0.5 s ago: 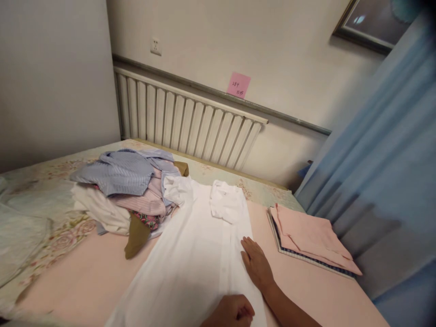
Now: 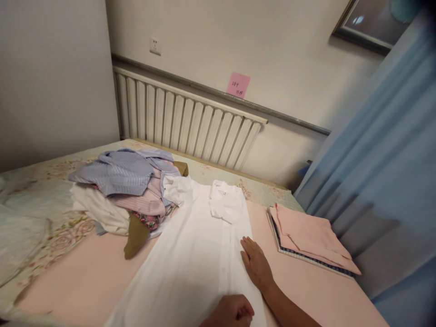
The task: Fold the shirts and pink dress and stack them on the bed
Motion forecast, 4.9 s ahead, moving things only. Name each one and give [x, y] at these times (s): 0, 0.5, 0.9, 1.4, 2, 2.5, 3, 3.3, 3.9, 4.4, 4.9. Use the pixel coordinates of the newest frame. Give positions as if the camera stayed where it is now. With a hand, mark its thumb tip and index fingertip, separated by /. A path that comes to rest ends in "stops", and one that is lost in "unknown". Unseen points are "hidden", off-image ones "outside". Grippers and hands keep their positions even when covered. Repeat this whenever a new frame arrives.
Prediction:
right hand: [244, 252]/[240, 241] [244, 252]/[241, 241] [244, 252]/[240, 241] [244, 252]/[240, 242] [244, 252]/[241, 242] [244, 252]/[240, 242] [244, 252]/[241, 242] [244, 252]/[241, 242] [245, 253]/[241, 242] [247, 263]/[244, 251] [257, 275]/[255, 258]

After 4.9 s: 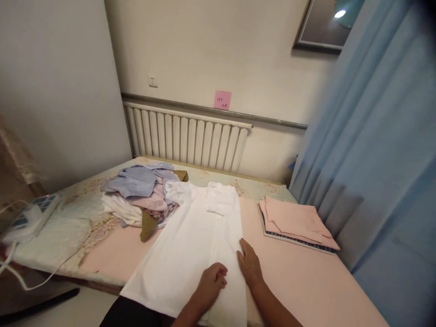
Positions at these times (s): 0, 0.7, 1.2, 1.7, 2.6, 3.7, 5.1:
left hand: [224, 277]/[227, 275] [192, 262]/[194, 250] [204, 260]/[205, 246] stops
right hand: [241, 252]/[241, 240] [240, 254]/[240, 244] [239, 253]/[238, 245] [237, 258]/[239, 247] [235, 270]/[234, 256] stops

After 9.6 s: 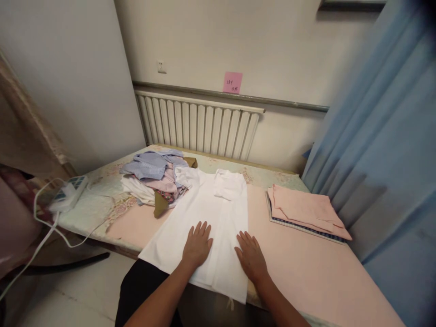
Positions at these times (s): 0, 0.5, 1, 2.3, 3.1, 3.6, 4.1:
white short-sleeved shirt: [206, 222] [206, 222] [206, 222] [206, 222] [208, 227] [217, 226] [216, 222]
left hand: [210, 238]/[211, 226] [210, 238]/[211, 226] [210, 238]/[211, 226] [182, 232]/[181, 221] [174, 232]/[176, 230] [196, 250]/[199, 245] [200, 219]/[198, 219]

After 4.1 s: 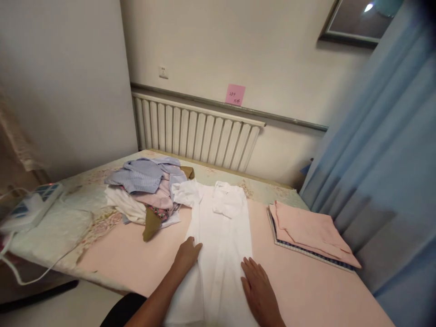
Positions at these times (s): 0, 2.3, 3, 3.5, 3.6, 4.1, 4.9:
white short-sleeved shirt: [219, 247] [216, 226] [217, 221] [216, 221] [216, 222] [213, 219] [212, 233]
left hand: [200, 242]/[197, 242] [203, 244]/[211, 239] [205, 248]/[211, 244] [204, 247]/[212, 243] [204, 247]/[212, 243] [204, 247]/[212, 241] [206, 239]/[210, 235]
right hand: [244, 278]/[241, 264] [245, 212]/[252, 205] [211, 185]/[213, 183] [214, 180]/[217, 179] [213, 183]/[215, 183] [211, 184]/[210, 183] [202, 209]/[203, 204]

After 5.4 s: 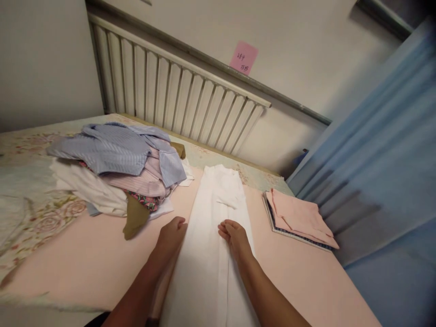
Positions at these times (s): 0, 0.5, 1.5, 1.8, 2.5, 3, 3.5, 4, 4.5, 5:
left hand: [185, 224]/[186, 222] [187, 230]/[189, 232] [186, 240]/[189, 230] [184, 233]/[186, 224] [207, 238]/[209, 222] [208, 243]/[213, 226] [210, 249]/[214, 230] [214, 249]/[214, 231] stops
right hand: [225, 222]/[224, 221] [204, 270]/[209, 272] [211, 270]/[208, 249] [178, 304]/[180, 261] [207, 214]/[200, 209] [200, 205]/[204, 195] [201, 204]/[206, 195] [199, 206]/[198, 196] [196, 205]/[197, 194] unknown

